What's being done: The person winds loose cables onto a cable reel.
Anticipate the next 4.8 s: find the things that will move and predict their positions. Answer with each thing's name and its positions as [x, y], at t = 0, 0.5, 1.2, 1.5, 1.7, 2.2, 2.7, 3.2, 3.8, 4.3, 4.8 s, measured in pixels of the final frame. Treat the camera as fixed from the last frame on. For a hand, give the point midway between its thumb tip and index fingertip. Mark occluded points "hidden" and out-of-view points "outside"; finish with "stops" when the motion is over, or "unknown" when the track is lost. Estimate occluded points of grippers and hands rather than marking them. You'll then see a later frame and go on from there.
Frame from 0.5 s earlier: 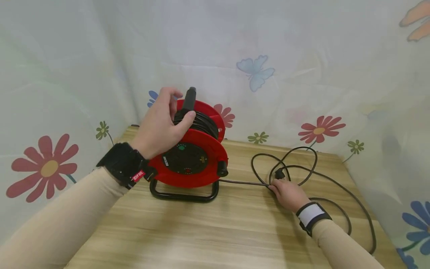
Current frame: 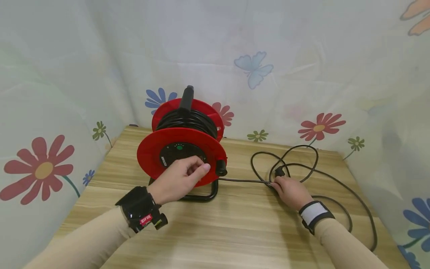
black power cable with plug: [288, 175] [288, 174] [289, 174] [289, 173] [289, 173] [288, 173] [289, 174] [289, 174] [287, 167] [291, 181] [292, 184]
left hand: [211, 170] [228, 168] [230, 173] [229, 177] [228, 178] [224, 183] [220, 186] [217, 187] [214, 188] [214, 188] [211, 189]
right hand: [275, 185] [278, 186] [276, 185] [273, 184] [271, 184] [269, 184] [266, 184] [263, 184] [274, 181] [311, 183] [307, 189]

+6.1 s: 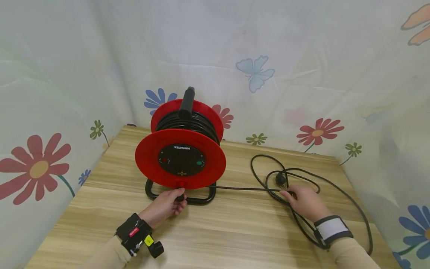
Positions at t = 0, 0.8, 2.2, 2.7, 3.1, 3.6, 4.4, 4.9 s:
black power cable with plug: [288, 187] [287, 183] [286, 186] [284, 186] [283, 183] [296, 189] [305, 197] [303, 197]
left hand: [190, 192] [175, 189] [148, 164] [150, 157] [148, 156] [146, 157] [150, 155] [155, 149]
right hand: [285, 194] [274, 194] [253, 194] [253, 197] [272, 195] [310, 194] [312, 199] [304, 202]

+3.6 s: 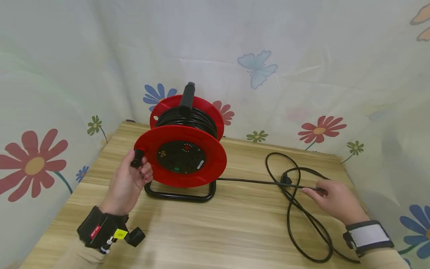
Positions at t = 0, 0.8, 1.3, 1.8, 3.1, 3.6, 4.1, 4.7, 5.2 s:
black power cable with plug: [297, 188] [306, 196] [304, 196] [306, 191] [304, 190] [303, 190] [304, 193] stops
left hand: [145, 154] [149, 152] [154, 147] [166, 141] [200, 148] [207, 150] [215, 154] [219, 156] [224, 161]
right hand: [311, 193] [313, 198] [305, 200] [295, 202] [277, 200] [272, 200] [268, 199] [264, 198] [259, 196]

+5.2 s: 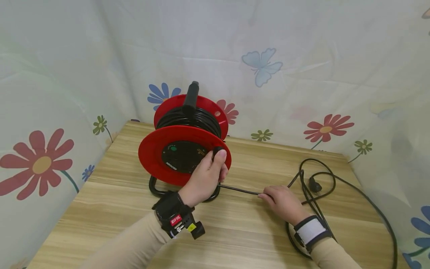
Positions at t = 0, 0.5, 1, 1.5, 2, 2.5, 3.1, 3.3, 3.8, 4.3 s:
black power cable with plug: [309, 196] [309, 197] [310, 197] [311, 198] [311, 198] [316, 193] [316, 192] [316, 189] [315, 190] [310, 189]
left hand: [229, 161] [232, 164] [234, 170] [233, 178] [231, 182] [231, 183] [230, 183] [229, 183] [225, 188] [218, 191]
right hand: [264, 196] [260, 195] [256, 193] [254, 193] [254, 193] [274, 186] [308, 185] [308, 182] [303, 184] [297, 187]

